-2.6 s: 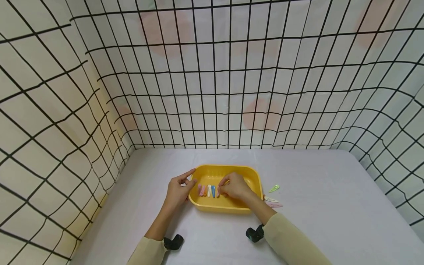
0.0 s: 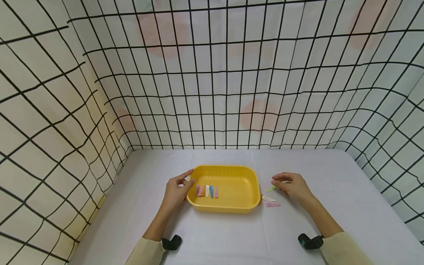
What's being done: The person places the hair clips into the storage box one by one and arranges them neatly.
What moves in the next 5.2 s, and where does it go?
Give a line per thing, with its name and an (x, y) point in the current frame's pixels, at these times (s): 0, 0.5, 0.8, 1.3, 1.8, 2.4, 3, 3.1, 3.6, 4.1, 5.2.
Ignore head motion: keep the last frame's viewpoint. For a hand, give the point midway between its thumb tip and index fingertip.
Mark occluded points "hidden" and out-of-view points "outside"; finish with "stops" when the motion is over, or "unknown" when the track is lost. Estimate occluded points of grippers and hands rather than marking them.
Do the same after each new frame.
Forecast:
light green hair clip: (272, 188) (271, 189) (270, 189) (270, 189) (272, 187) (277, 187) (277, 185) (276, 183) (272, 178) (260, 173) (227, 175)
right hand: (274, 180) (274, 182) (273, 185) (274, 187) (275, 186) (278, 184) (279, 181) (279, 179) (275, 174) (264, 169) (231, 173)

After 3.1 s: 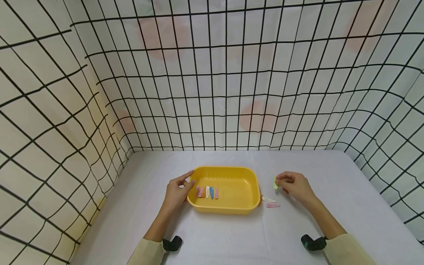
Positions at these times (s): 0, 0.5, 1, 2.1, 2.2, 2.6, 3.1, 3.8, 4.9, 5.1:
light green hair clip: (276, 184) (272, 178) (260, 173) (227, 175) (226, 176) (222, 180) (220, 187) (220, 193) stops
right hand: (278, 180) (275, 174) (263, 170) (231, 174) (230, 174) (226, 179) (225, 186) (225, 190) (229, 181) (236, 177)

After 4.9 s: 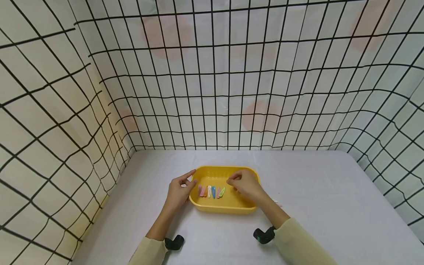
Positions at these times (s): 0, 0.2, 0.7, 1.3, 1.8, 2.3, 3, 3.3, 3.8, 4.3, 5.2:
white hair clip: (271, 200) (271, 200) (271, 200) (271, 200) (271, 200) (271, 200) (270, 198) (273, 198) (275, 198) (276, 194) (270, 182)
right hand: (231, 181) (238, 177) (257, 174) (273, 180) (277, 191) (275, 196) (273, 200) (274, 199) (277, 195) (279, 191) (273, 180)

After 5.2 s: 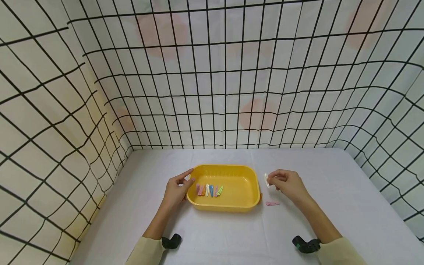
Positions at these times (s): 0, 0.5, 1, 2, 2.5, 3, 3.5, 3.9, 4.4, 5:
white hair clip: (267, 180) (259, 176) (244, 175) (225, 178) (224, 182) (224, 185) (224, 188) stops
right hand: (270, 178) (263, 175) (249, 174) (230, 176) (228, 180) (228, 183) (229, 187) (229, 188) (228, 189) (229, 181)

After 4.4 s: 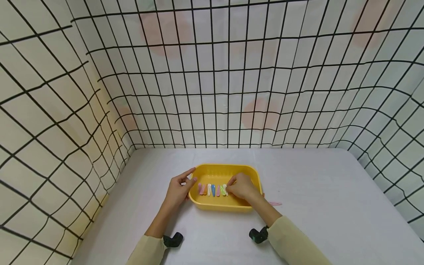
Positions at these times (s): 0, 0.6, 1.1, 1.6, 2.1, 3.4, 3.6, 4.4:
right hand: (230, 189) (231, 180) (243, 175) (262, 177) (273, 184) (274, 201) (274, 203) (278, 197)

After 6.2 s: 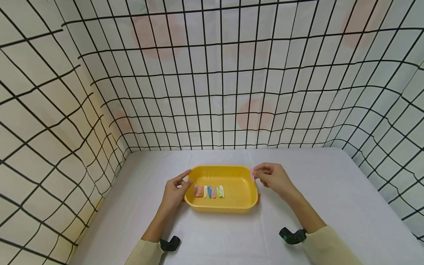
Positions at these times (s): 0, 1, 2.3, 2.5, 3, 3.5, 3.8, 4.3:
pink hair clip: (252, 174) (230, 176) (225, 189) stops
right hand: (256, 172) (233, 174) (229, 186) (229, 188) (229, 188) (229, 189) (226, 184) (237, 179)

